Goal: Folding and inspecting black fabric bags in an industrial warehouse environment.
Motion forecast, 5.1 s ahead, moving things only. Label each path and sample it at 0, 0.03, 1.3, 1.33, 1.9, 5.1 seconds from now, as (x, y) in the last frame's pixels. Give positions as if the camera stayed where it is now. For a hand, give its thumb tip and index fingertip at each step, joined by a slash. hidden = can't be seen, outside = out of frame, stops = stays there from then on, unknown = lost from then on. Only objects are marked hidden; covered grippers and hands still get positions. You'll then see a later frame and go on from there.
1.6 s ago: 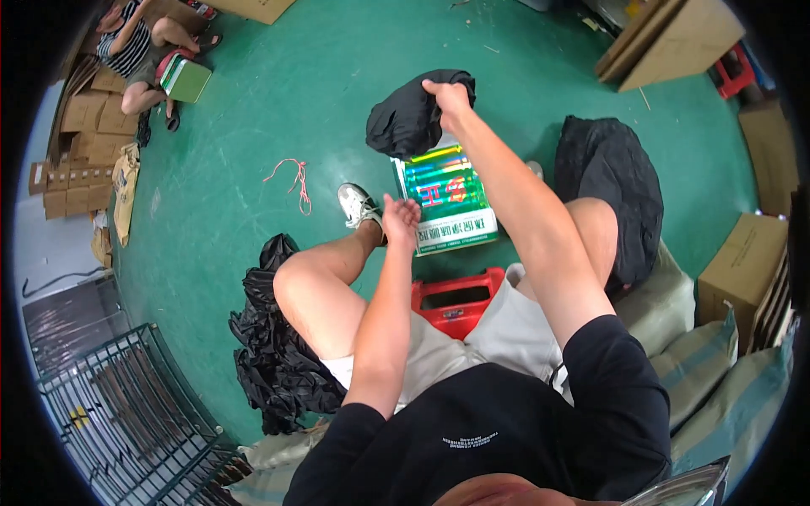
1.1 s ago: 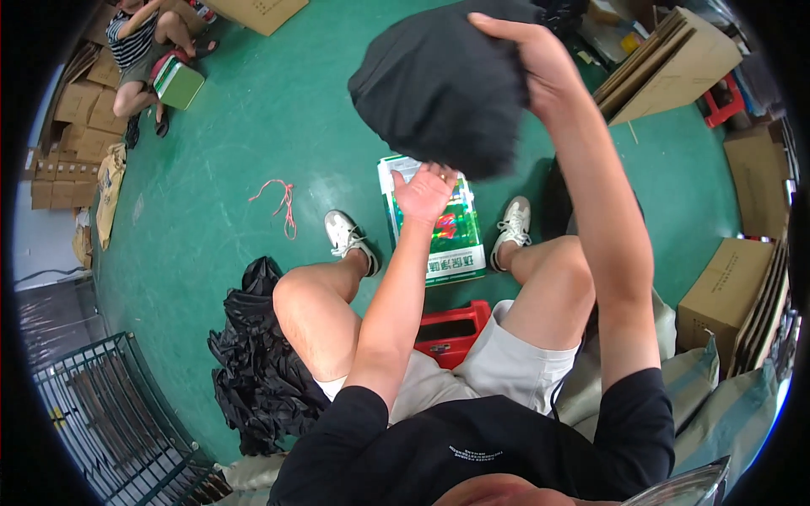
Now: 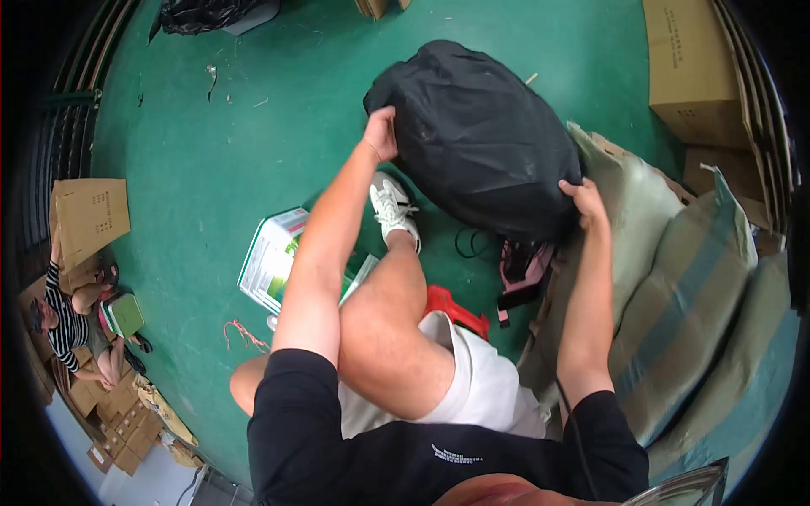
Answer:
black fabric bag: (478, 137) (470, 135) (463, 115) (458, 118) (383, 388) (383, 388)
left hand: (396, 106)/(418, 106) (399, 111)/(420, 110) (471, 133)/(473, 87) (468, 133)/(470, 87) (267, 377)/(244, 373) unknown
right hand: (562, 181)/(565, 174) (555, 181)/(558, 175) (499, 148)/(521, 119) (496, 147)/(518, 118) (505, 135)/(512, 115) (341, 205)/(349, 196)

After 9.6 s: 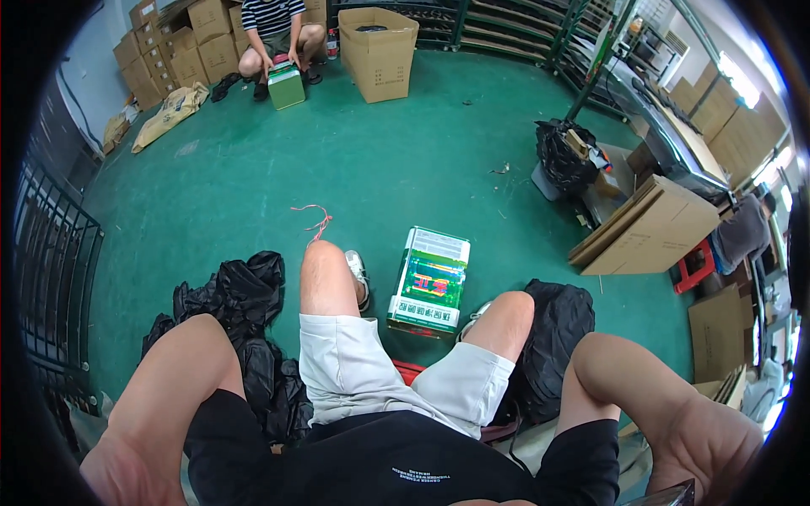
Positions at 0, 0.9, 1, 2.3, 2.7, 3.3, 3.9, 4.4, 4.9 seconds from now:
black fabric bag: hidden hidden hidden (234, 372) (213, 266) (461, 217) (482, 201) (471, 210) (460, 182)
right hand: (719, 456)/(732, 451) (720, 438)/(724, 432) (735, 395)/(738, 383) (531, 270)/(531, 271) (484, 265)/(481, 264) (466, 202)/(461, 198) (456, 205)/(458, 208) (467, 203)/(472, 219) (513, 201)/(521, 204)

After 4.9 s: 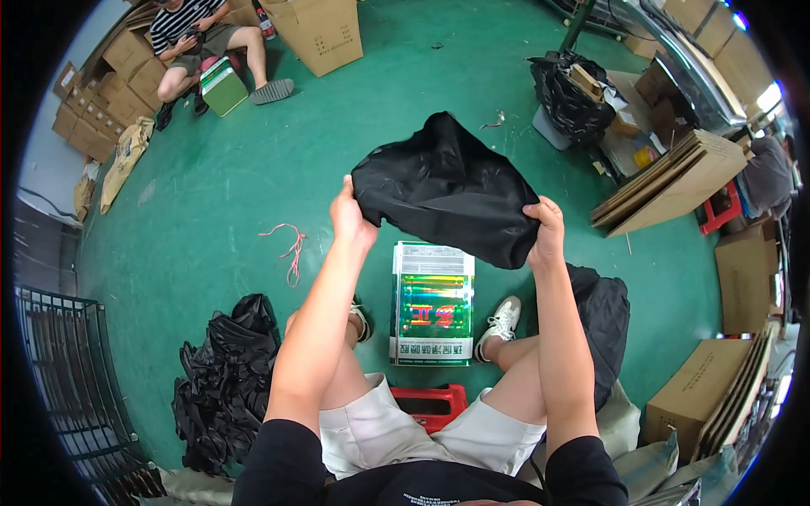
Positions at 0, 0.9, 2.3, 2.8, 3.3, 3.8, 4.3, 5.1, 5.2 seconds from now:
black fabric bag: (445, 190) (432, 191) (435, 284) (426, 294) (427, 290) (436, 285) (430, 269) (454, 333) (435, 345)
left hand: (349, 177)/(371, 170) (327, 159)/(349, 152) (394, 241)/(390, 249) (379, 244)/(380, 250) (381, 243)/(384, 251) (397, 240)/(397, 246) (405, 210)/(409, 223) (411, 272)/(429, 275) (408, 279)/(424, 276)
right hand: (527, 208)/(540, 214) (530, 194)/(521, 183) (491, 244)/(493, 248) (471, 249)/(473, 260) (475, 258)/(468, 263) (486, 243)/(482, 243) (488, 244)/(489, 238) (532, 305)/(495, 291) (472, 319)/(454, 302)

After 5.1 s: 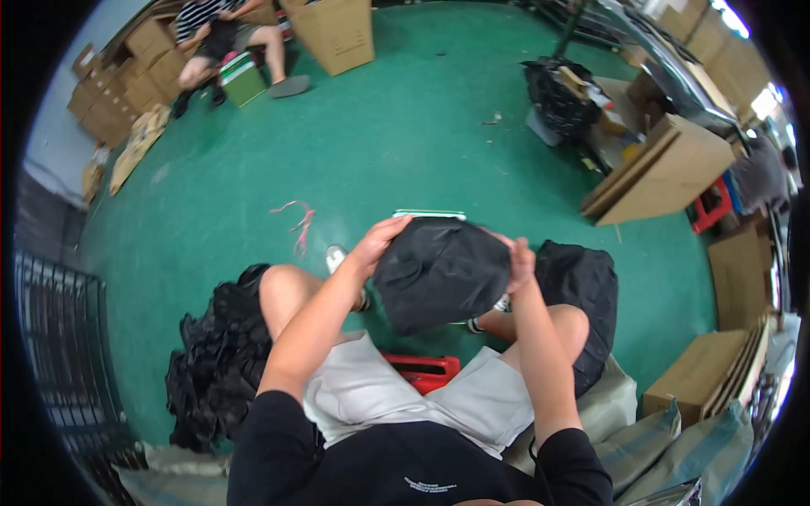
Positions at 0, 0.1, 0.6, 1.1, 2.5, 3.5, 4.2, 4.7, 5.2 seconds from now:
black fabric bag: (440, 272) (424, 288) (434, 262) (423, 246) (443, 213) (417, 227) (442, 214) (423, 247) (420, 267)
left hand: (403, 218)/(418, 222) (400, 228)/(414, 228) (372, 236)/(393, 239) (396, 234)/(417, 236) (388, 214)/(411, 202) (366, 202)/(385, 197) (411, 187)/(415, 186) (389, 245)/(384, 252) (382, 284)/(376, 292)
right hand: (507, 240)/(475, 234) (456, 260)/(440, 250) (487, 216)/(470, 210) (516, 237)/(483, 204) (509, 199)/(487, 193) (481, 205)/(468, 206) (475, 185)/(475, 180) (456, 250)/(464, 253) (461, 292)/(463, 298)

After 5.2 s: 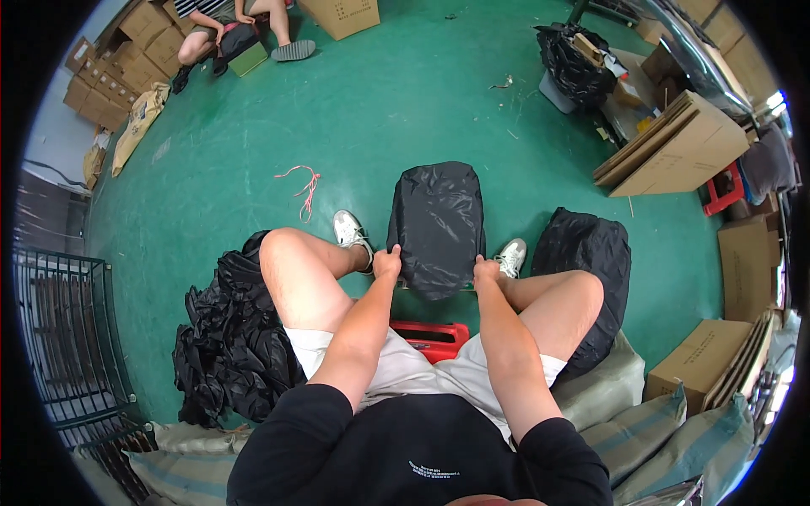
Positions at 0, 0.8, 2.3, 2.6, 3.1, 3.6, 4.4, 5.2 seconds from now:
black fabric bag: (437, 228) (446, 222) (477, 195) (507, 162) (456, 169) (442, 223) (437, 230) (445, 233)
left hand: (397, 244)/(390, 253) (410, 246)/(407, 251) (452, 207)/(463, 218) (469, 147)/(483, 151) (415, 159)/(422, 165) (399, 223)/(400, 231) (394, 235)/(385, 240) (453, 188)/(438, 159)
right hand: (477, 256)/(479, 262) (480, 267)/(480, 271) (513, 183)/(502, 183) (541, 124)/(532, 131) (510, 182)/(508, 186) (484, 252)/(489, 256) (476, 272)/(483, 277) (478, 277)/(480, 283)

